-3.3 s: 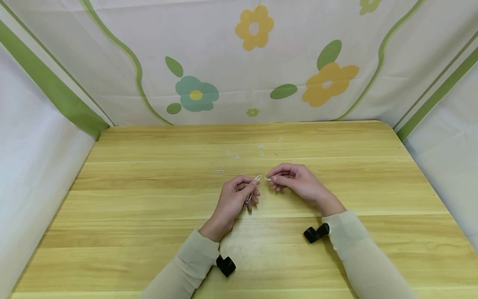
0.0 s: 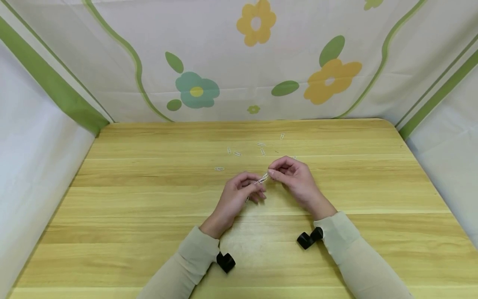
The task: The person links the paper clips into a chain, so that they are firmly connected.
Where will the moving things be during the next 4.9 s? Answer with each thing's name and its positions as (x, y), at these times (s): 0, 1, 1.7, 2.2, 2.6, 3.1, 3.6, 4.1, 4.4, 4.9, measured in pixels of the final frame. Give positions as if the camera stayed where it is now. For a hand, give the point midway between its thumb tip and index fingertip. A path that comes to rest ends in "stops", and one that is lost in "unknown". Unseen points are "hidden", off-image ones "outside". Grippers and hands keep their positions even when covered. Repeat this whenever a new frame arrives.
white paper clip chain: (257, 184) (251, 184) (251, 176) stops
white paper clip: (295, 158) (295, 158) (291, 163) (275, 165) (266, 169) stops
left hand: (263, 183) (257, 176) stops
right hand: (270, 171) (300, 155) (293, 163) (277, 166) (269, 168) (268, 171) (263, 168) stops

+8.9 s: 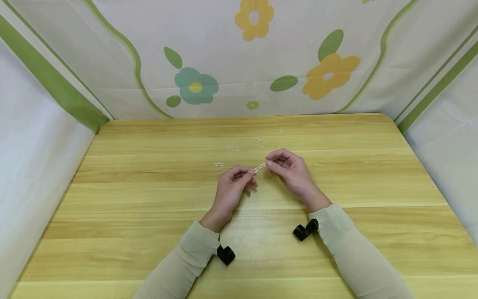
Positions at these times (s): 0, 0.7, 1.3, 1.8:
white paper clip chain: (256, 170) (257, 175) (195, 172) (179, 171)
left hand: (255, 173) (259, 175) (194, 162) (178, 161)
right hand: (268, 162) (263, 168) (229, 166) (215, 166)

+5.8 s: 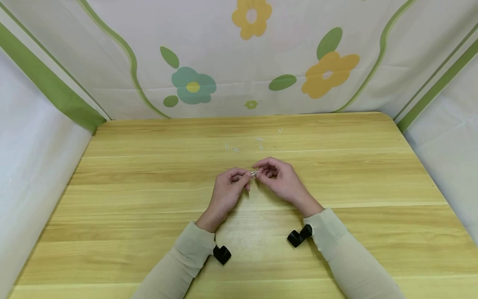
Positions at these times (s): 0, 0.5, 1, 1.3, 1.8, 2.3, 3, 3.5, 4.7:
white paper clip chain: (252, 174) (249, 172) (251, 171) (253, 171) (250, 178) (247, 178) (240, 177) stops
white paper clip: (261, 147) (261, 147) (261, 147) (261, 147) (261, 147) (261, 147) (260, 149) (258, 159) (254, 163)
left hand: (252, 176) (249, 174) (250, 173) (251, 174) (252, 173) (253, 176) (242, 169) (242, 169) (246, 170)
right hand: (255, 172) (256, 171) (263, 166) (264, 166) (261, 169) (260, 168) (261, 149) (260, 159) (257, 165)

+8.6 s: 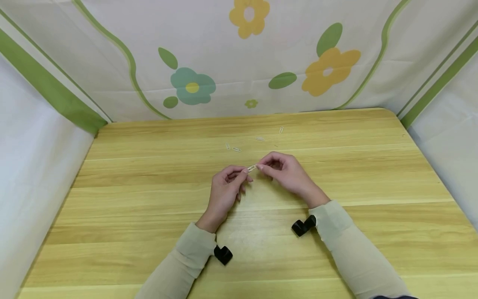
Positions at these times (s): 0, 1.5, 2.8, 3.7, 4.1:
white paper clip: (281, 130) (279, 131) (280, 160) (275, 161) (274, 162)
right hand: (259, 167) (281, 130) (286, 157) (272, 161) (273, 160)

